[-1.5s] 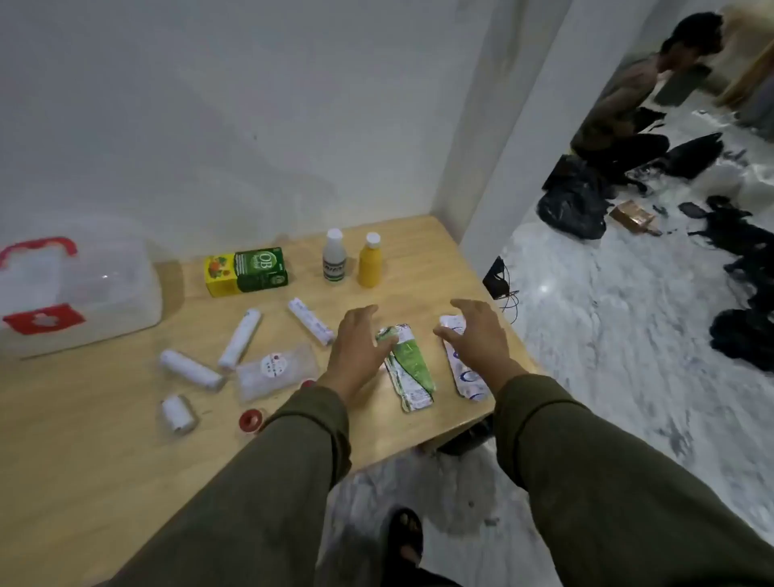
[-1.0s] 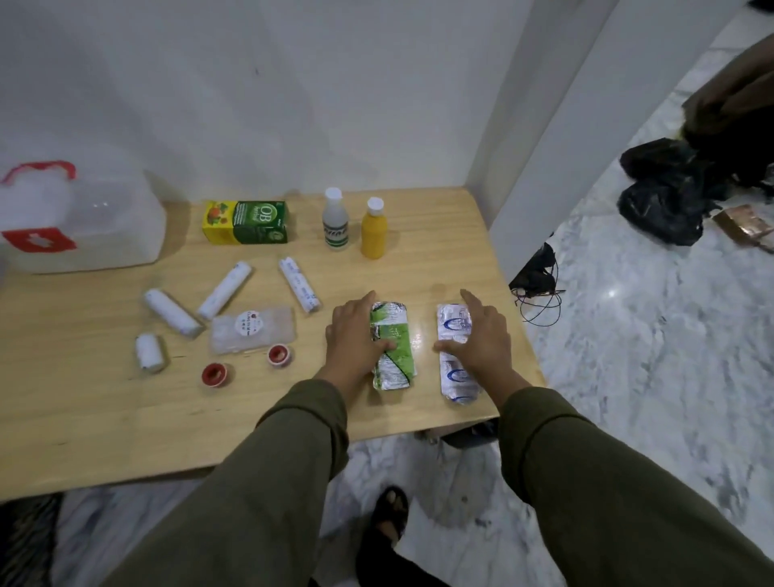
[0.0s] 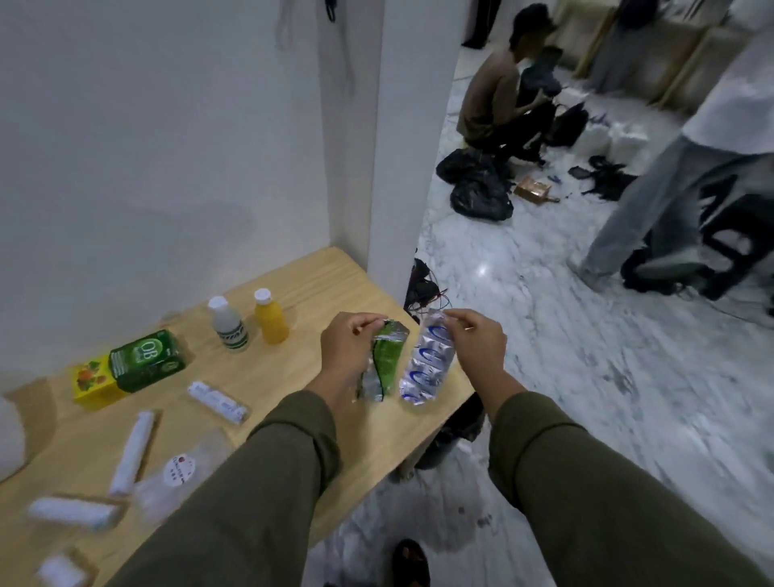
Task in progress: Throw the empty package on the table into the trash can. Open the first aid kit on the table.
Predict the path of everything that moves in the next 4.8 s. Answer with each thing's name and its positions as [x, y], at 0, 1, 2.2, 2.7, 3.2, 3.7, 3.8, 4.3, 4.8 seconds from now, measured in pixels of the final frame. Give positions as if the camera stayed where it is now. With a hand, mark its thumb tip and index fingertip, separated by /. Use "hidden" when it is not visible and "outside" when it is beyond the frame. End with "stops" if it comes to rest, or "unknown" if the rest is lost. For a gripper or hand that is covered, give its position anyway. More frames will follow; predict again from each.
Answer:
green and silver empty package: [383, 358] [471, 339] hidden hidden hidden hidden hidden hidden hidden
blue and silver empty package: [428, 359] [482, 351] hidden hidden hidden hidden hidden hidden hidden
translucent first aid kit with red handle: [10, 438] [10, 438] [10, 438] [10, 438] [10, 438] [10, 438] [10, 438] [7, 434] outside
left hand: [380, 319]/[384, 315] [471, 335]/[471, 337] [429, 334]/[439, 258] [277, 336]/[255, 228] outside outside outside outside outside
right hand: [445, 317]/[443, 314] [499, 344]/[498, 345] [474, 330]/[514, 293] [350, 302]/[383, 234] [66, 426]/[83, 325] outside outside outside outside

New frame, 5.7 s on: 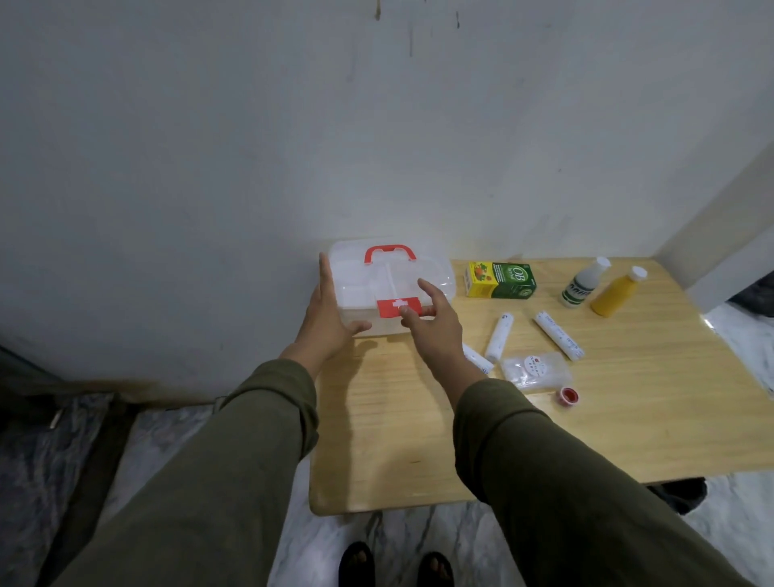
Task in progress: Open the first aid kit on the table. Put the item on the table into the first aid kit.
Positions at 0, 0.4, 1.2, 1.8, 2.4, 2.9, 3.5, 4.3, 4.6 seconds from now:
green and yellow medicine box: [499, 280] [499, 280] [499, 280] [499, 280] [499, 280] [499, 280] [499, 280] [514, 261] [514, 221]
left hand: [373, 326]/[322, 251] [377, 310]/[310, 254] [384, 305]/[340, 254] [379, 305]/[342, 260] [386, 296]/[343, 259] [442, 294]/[414, 251] [473, 319]/[450, 259] [473, 321]/[451, 259] [455, 310]/[423, 241]
right hand: [401, 303]/[417, 278] [407, 273]/[421, 250] [380, 173]/[394, 151] [372, 217]/[385, 171] [418, 221]/[416, 181] [491, 275]/[498, 233] [517, 291]/[519, 252] [513, 267]/[519, 220] [513, 228]/[526, 173]

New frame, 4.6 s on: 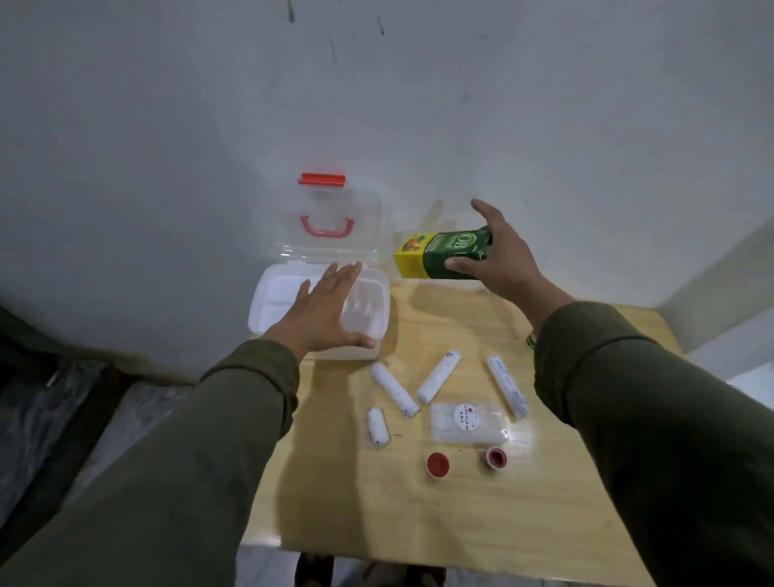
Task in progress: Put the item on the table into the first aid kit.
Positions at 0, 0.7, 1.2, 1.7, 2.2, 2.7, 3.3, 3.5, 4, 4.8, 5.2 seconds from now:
green and yellow medicine box: [443, 254] [343, 293] [338, 309] [338, 312] [337, 301] stops
clear plastic case with round sticker: [469, 422] [469, 422] [469, 422] [469, 422] [469, 422] [469, 422] [469, 422] [469, 422] [469, 422] [461, 407] [437, 318]
left hand: [376, 342]/[358, 262] [316, 347]/[296, 281] [317, 348]/[296, 283] [317, 347]/[297, 283] [317, 349]/[296, 282] [316, 355]/[296, 282] [339, 347]/[324, 278] [361, 358]/[358, 296] [365, 371]/[371, 314] [362, 374]/[369, 312] [329, 348]/[315, 278]
right hand: [447, 261]/[473, 201] [361, 308]/[370, 267] [354, 304]/[355, 269] [355, 280]/[363, 283] [340, 279]/[349, 284] [309, 287]/[342, 268] [371, 266]/[401, 255] [400, 295]/[435, 279] [452, 411]/[473, 363] [475, 437]/[465, 377] [430, 345]/[447, 283]

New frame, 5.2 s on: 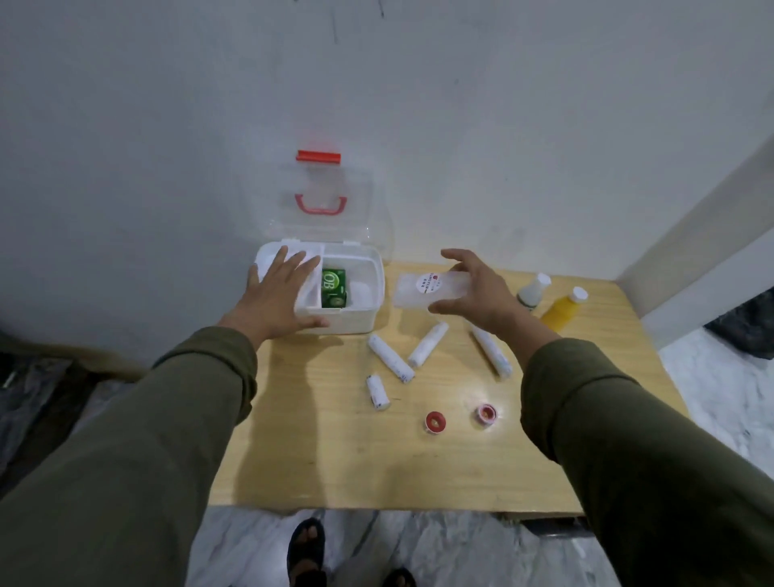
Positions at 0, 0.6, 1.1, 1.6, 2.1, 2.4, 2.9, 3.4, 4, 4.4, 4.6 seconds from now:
clear plastic case with round sticker: [431, 289] [341, 284] [340, 287] [333, 293] hidden hidden hidden hidden [332, 304] stops
left hand: [331, 319]/[314, 253] [325, 324]/[306, 256] [326, 324]/[305, 256] [325, 323]/[303, 258] [326, 324]/[304, 260] [325, 325]/[304, 259] [325, 282]/[325, 249] [478, 292]/[485, 264] [533, 291]/[544, 270] [544, 287]/[546, 273] [540, 288]/[544, 275]
right hand: [429, 309]/[442, 253] [337, 303]/[343, 251] [321, 295]/[338, 263] [306, 289]/[323, 271] [295, 278]/[325, 258] [302, 261]/[328, 260] [353, 260]/[363, 232] [538, 300]/[553, 272] [570, 305]/[574, 289] [565, 301]/[568, 287] [559, 299]/[562, 287]

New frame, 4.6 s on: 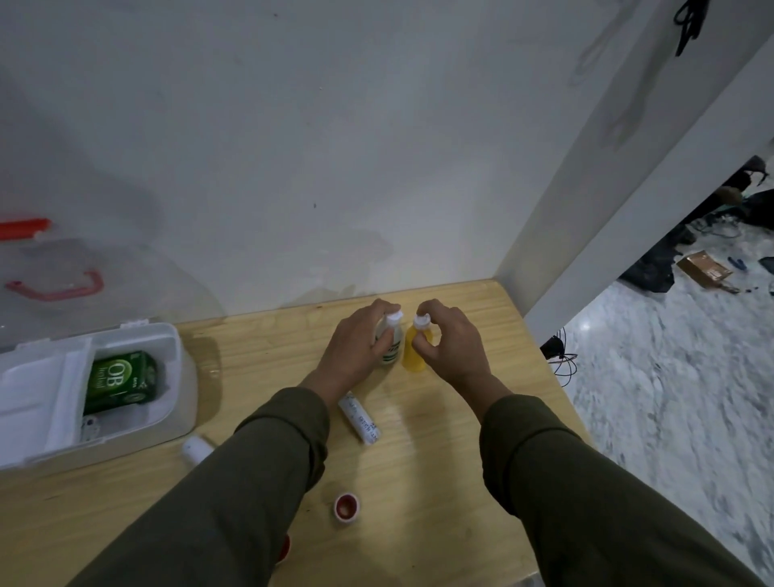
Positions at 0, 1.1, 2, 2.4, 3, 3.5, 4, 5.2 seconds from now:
white bottle with green label: [391, 338] [75, 331] [119, 346] [131, 352] [135, 347] stops
yellow bottle with white cap: [416, 345] [96, 350] [132, 380] [143, 386] [150, 384] stops
white gauze roll: [267, 438] [267, 438] [267, 438] [267, 438] [267, 438] [267, 438] [277, 421] [65, 407]
white gauze roll with blue print: [359, 418] [359, 418] [359, 418] [359, 418] [359, 418] [359, 418] [355, 410] [119, 393]
left hand: [392, 327]/[396, 308] [71, 312]/[76, 288] [121, 328]/[126, 313] [130, 342]/[140, 327] [143, 296]/[151, 283] [286, 377]/[291, 354] [292, 401]/[296, 382] [91, 382]/[84, 362]
right hand: [416, 335]/[419, 318] [93, 326]/[102, 302] [130, 365]/[136, 328] [140, 373]/[145, 336] [200, 356]/[207, 313] [326, 393]/[328, 362] [338, 403]/[332, 379] [127, 386]/[120, 366]

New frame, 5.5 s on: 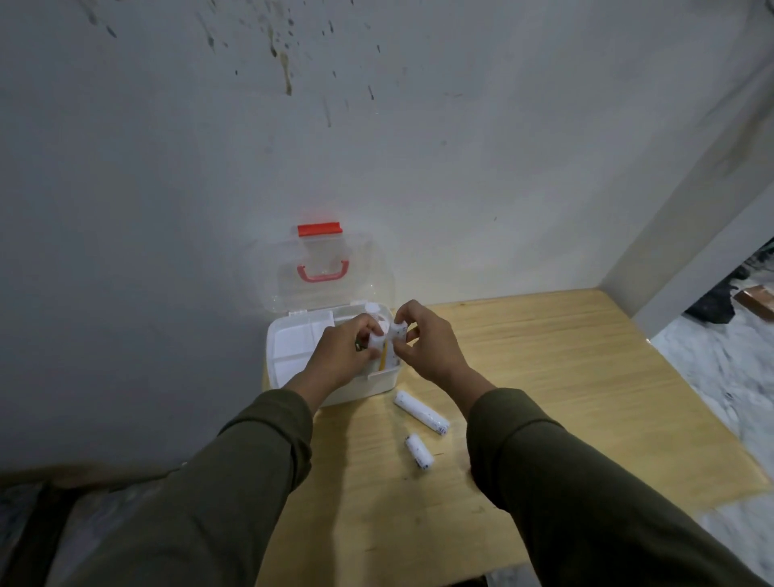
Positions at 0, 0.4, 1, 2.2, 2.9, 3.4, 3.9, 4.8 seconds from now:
white gauze roll: [375, 349] [372, 357] [371, 355] hidden [352, 352] [352, 352] [352, 352] hidden
larger red tape roll: [484, 470] [484, 470] [484, 470] [484, 470] [484, 470] [482, 462] [410, 395] [272, 327]
smaller red tape roll: [524, 448] [524, 448] [524, 448] [524, 448] [524, 448] [523, 443] [462, 370] [302, 336]
left hand: [380, 348]/[382, 334] [369, 359]/[375, 350] [371, 357]/[376, 338] [387, 357]/[387, 324] [496, 468]/[476, 430] [500, 478]/[482, 447] [428, 409]/[408, 381] [282, 341]/[279, 317]
right hand: [396, 341]/[398, 326] [392, 355]/[394, 343] [403, 352]/[400, 341] [460, 369]/[457, 352] [532, 451]/[523, 425] [526, 456]/[524, 436] [465, 386]/[465, 364] [294, 344]/[302, 324]

